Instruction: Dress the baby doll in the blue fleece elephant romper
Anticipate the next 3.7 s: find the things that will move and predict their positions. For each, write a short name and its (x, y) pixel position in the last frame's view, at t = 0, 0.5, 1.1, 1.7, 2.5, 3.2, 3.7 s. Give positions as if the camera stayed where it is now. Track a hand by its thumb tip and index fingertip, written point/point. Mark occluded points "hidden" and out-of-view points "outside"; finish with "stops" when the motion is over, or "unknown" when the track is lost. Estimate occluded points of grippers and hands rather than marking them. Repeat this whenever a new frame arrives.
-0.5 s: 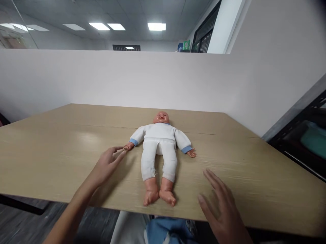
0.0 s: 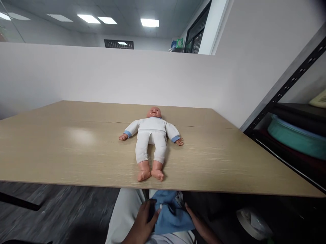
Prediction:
blue fleece elephant romper: (172, 213) (167, 213) (164, 165) (156, 131) (159, 133) (164, 133) (162, 128)
right hand: (185, 203)/(183, 205) (173, 218)/(172, 199) (165, 151)/(172, 150) (155, 117)/(159, 115) (163, 118)/(163, 114) (178, 107)/(175, 103) (167, 116)/(162, 105)

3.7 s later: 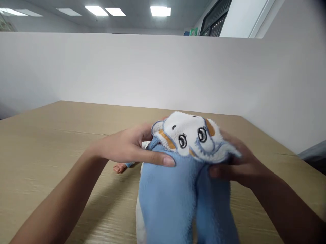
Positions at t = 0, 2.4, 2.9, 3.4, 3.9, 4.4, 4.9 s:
blue fleece elephant romper: (186, 180) (199, 164) outside (162, 216) (158, 227) (154, 232) (154, 214)
left hand: (169, 165)/(172, 146) (183, 168)/(184, 162) outside (147, 213)/(149, 203) (142, 233)/(146, 218) outside/(144, 226) (136, 216)/(139, 204)

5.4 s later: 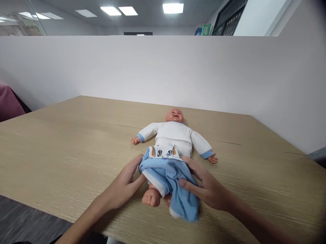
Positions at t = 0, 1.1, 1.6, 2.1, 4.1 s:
blue fleece elephant romper: (169, 176) (191, 193) (190, 189) (197, 186) (188, 174)
left hand: (152, 168)/(154, 161) (190, 188)/(187, 156) (182, 194)/(193, 174) (188, 183)/(191, 176) (186, 187)/(208, 172)
right hand: (178, 183)/(174, 166) (203, 191)/(195, 183) (208, 192)/(199, 184) (209, 169)/(198, 167) (209, 187)/(191, 172)

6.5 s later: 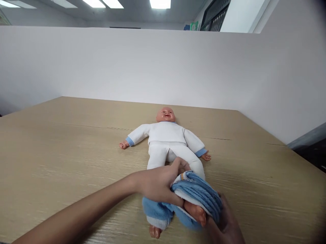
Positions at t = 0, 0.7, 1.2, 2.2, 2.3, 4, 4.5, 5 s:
blue fleece elephant romper: (187, 198) (181, 188) (174, 178) (166, 175) (165, 169) hidden (167, 173) (167, 174)
left hand: (187, 212)/(188, 175) (177, 208)/(175, 180) (164, 166)/(163, 158) (154, 147)/(151, 149) (153, 140)/(150, 142) unknown

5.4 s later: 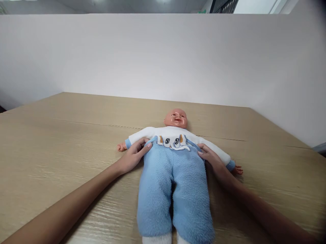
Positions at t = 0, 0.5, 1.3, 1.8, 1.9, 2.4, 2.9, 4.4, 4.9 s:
left hand: (153, 143)/(151, 148) (152, 151)/(152, 149) (152, 144)/(154, 145) (148, 138)/(147, 142) (146, 137)/(146, 139) (145, 138)/(146, 139) (145, 144)/(146, 144) unknown
right hand: (196, 150)/(196, 150) (197, 163)/(193, 157) (196, 153)/(194, 148) unknown

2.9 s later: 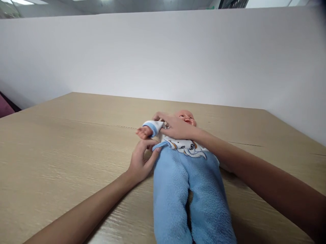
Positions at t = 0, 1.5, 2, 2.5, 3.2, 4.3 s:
right hand: (160, 130)/(154, 125) (177, 136)/(179, 137) (179, 135)/(180, 136) (180, 134)/(177, 133) (187, 138)/(193, 140) (233, 145)/(235, 138)

